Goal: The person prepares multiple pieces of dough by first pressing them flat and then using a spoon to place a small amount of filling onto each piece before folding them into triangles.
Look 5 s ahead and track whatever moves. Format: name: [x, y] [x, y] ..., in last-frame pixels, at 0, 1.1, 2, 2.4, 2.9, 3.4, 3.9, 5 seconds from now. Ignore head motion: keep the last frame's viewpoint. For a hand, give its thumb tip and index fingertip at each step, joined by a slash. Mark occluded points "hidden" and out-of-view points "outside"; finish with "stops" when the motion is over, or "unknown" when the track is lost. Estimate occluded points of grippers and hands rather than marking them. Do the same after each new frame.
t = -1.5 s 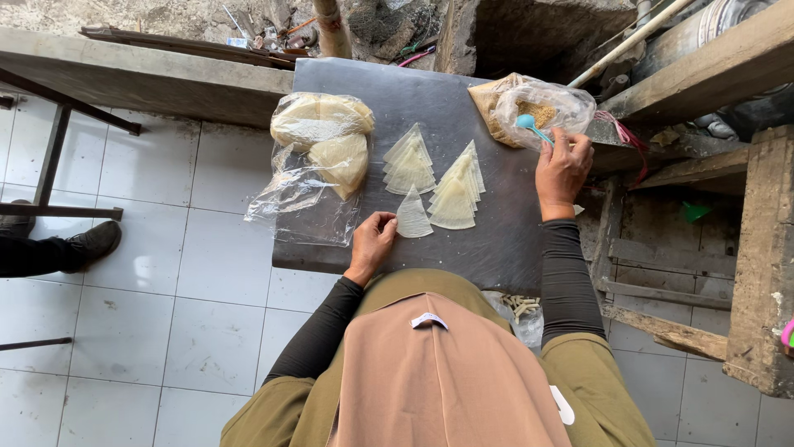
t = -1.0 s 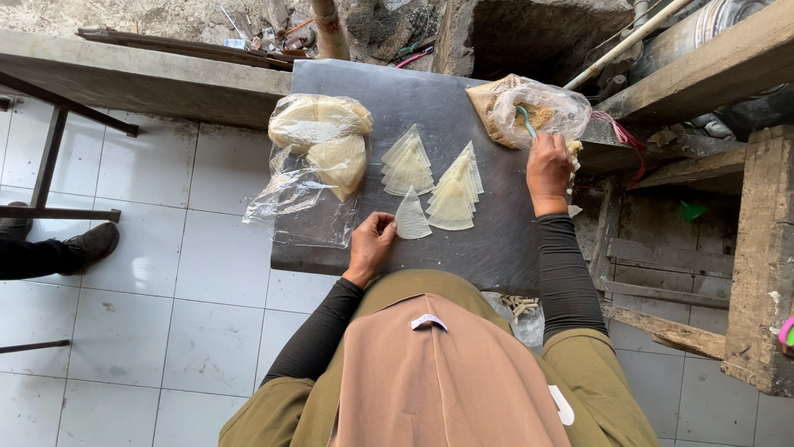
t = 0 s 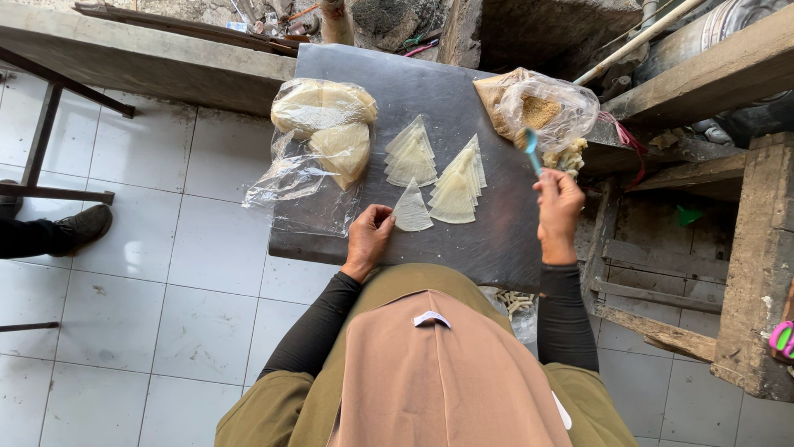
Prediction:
small light blue plastic spoon: [532, 151] [426, 215] [549, 117] [543, 122] stops
left hand: [393, 217]/[389, 211] [394, 218]/[390, 213] [398, 216]/[395, 207] [399, 215]/[397, 205] [401, 218]/[400, 207] [404, 219]/[403, 208] [404, 219]/[405, 213] [402, 227]/[404, 221]
right hand: [546, 173]/[540, 172] [446, 225]/[446, 219] [560, 126]/[562, 125] [454, 219]/[456, 215] [432, 229]/[429, 221] [421, 224]/[421, 216] [415, 224]/[413, 215] [418, 226]/[414, 216]

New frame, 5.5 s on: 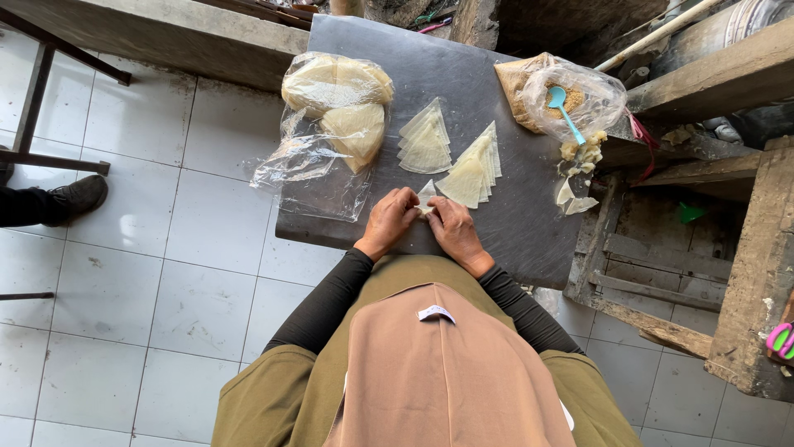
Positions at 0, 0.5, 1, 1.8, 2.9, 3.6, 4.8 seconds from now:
left hand: [416, 210]/[413, 201] [417, 215]/[415, 212] [416, 208]/[414, 203] [416, 204]/[411, 199] [417, 214]/[411, 212] [402, 204]/[401, 188] [417, 162]/[408, 161]
right hand: [430, 214]/[428, 204] [425, 217]/[426, 211] [424, 212]/[424, 208] [425, 209]/[425, 201] [432, 218]/[424, 206] [409, 213]/[421, 166] [553, 304]/[565, 302]

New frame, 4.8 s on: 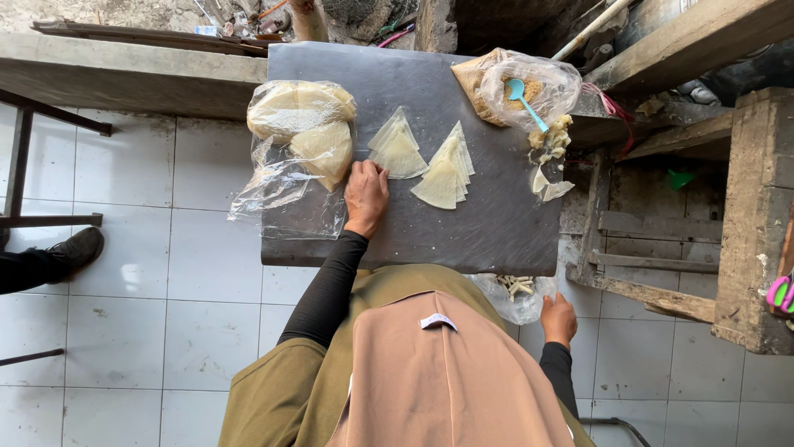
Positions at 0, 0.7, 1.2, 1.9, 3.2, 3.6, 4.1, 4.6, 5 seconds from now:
small light blue plastic spoon: [526, 104] [526, 104] [519, 102] [531, 111] [412, 217] [408, 216] [533, 117] [515, 109] [515, 109]
thin triangular dough wrapper: [399, 160] [421, 175] [397, 208] stops
left hand: [387, 171]/[378, 171] [398, 181]/[394, 177] [376, 217]/[374, 214] [377, 217]/[374, 213] [376, 217]/[372, 211] [376, 215]/[373, 211] [375, 214]/[372, 207] [378, 218]/[376, 207] [382, 219]/[379, 208]
right hand: [545, 291]/[557, 287] [561, 161]/[571, 151] [531, 120]/[535, 118] [550, 136]/[546, 134] [447, 227]/[438, 220] [441, 226]/[434, 220] [548, 148]/[553, 143] [469, 175]/[469, 172] [421, 227]/[421, 215]

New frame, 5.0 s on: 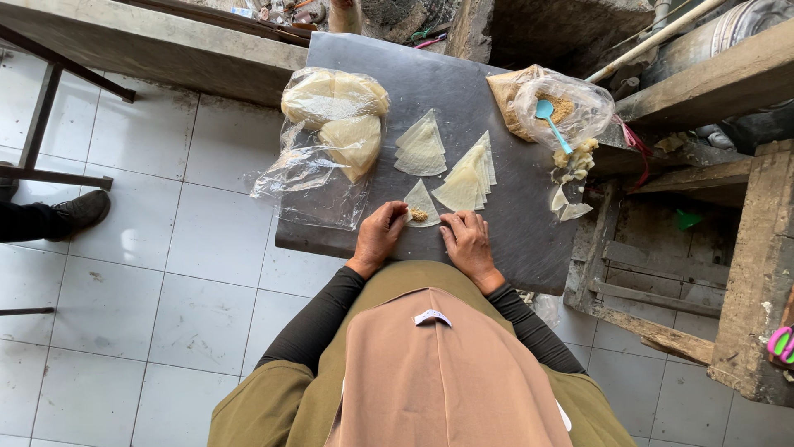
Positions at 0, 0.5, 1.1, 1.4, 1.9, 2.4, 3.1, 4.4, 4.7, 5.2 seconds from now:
left hand: [405, 216]/[403, 205] [407, 217]/[407, 206] [407, 216]/[408, 206] [408, 217]/[411, 210] [412, 219]/[413, 209] [410, 215]/[411, 206] [408, 206]/[406, 201] stops
right hand: [442, 229]/[443, 218] [432, 221]/[428, 214] [420, 219]/[419, 210] [421, 221]/[416, 210] [422, 219]/[417, 208] [422, 211]/[420, 205] [417, 211]/[418, 206] [413, 206]/[415, 202] [414, 209]/[415, 199] [416, 202]/[417, 192]

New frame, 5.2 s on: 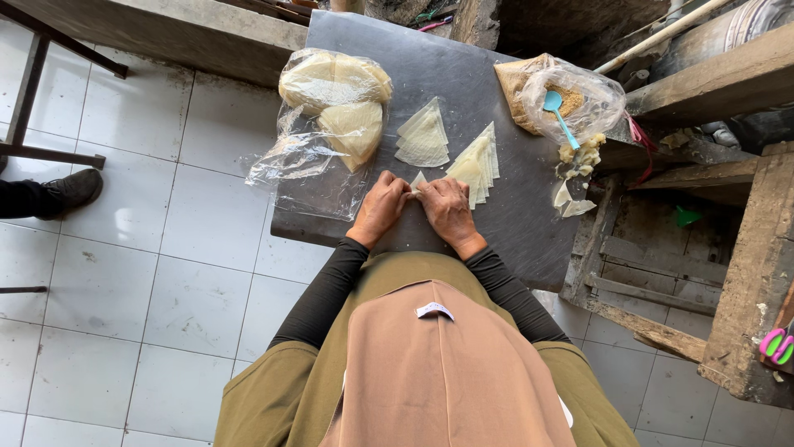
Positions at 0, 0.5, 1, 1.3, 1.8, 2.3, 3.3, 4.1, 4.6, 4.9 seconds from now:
small light blue plastic spoon: [561, 119] [561, 119] [561, 119] [561, 119] [561, 119] [561, 119] [565, 120] [564, 114] [568, 132] [494, 181]
thin triangular dough wrapper: [417, 187] [417, 188] [415, 206] [409, 192] [416, 196] [566, 304] hidden hidden hidden hidden
thin triangular dough wrapper: hidden hidden hidden hidden hidden [425, 151] [439, 160] [422, 204] stops
left hand: [409, 194]/[404, 189] [411, 195]/[406, 189] [406, 211]/[404, 207] [401, 197]/[399, 187] [412, 203]/[410, 189] [405, 166]/[393, 155] [449, 164]/[447, 160] [401, 205]/[398, 203] stops
right hand: [418, 195]/[419, 185] [422, 195]/[421, 185] [424, 223]/[419, 208] [407, 210]/[415, 171] [421, 201]/[421, 191] [561, 307]/[567, 306] [568, 146]/[581, 138] [570, 138]/[576, 136] [576, 161]/[577, 158] [513, 205]/[514, 201]

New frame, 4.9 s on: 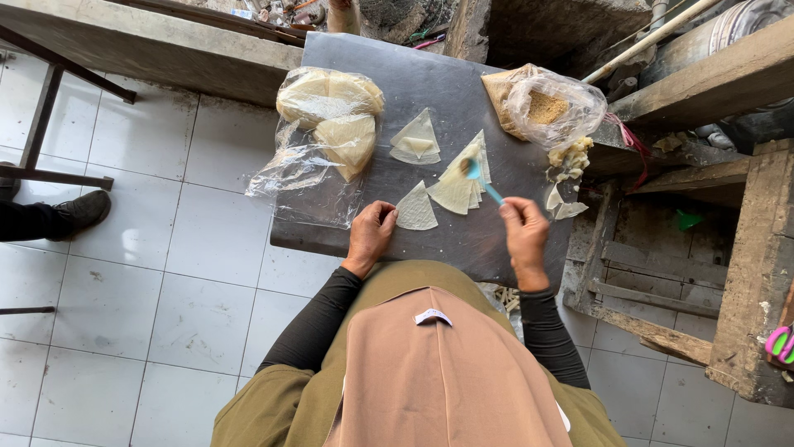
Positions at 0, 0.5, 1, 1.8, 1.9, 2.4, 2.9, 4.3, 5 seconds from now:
small light blue plastic spoon: [483, 183] [430, 220] [430, 218] [539, 145] [546, 131] [542, 118] stops
left hand: [395, 212]/[392, 210] [393, 214]/[389, 211] [392, 214]/[389, 210] [392, 211]/[390, 204] [394, 211]/[392, 205] [396, 214]/[394, 206] [399, 217]/[399, 206] [405, 220]/[407, 210] [408, 227]/[406, 213]
right hand: [503, 206]/[504, 202] [460, 234]/[456, 227] [463, 235]/[457, 228] [565, 174]/[566, 169] [575, 156]/[577, 153] [503, 176]/[502, 175] [434, 228]/[431, 221] [417, 227]/[414, 213] [417, 220]/[414, 209]

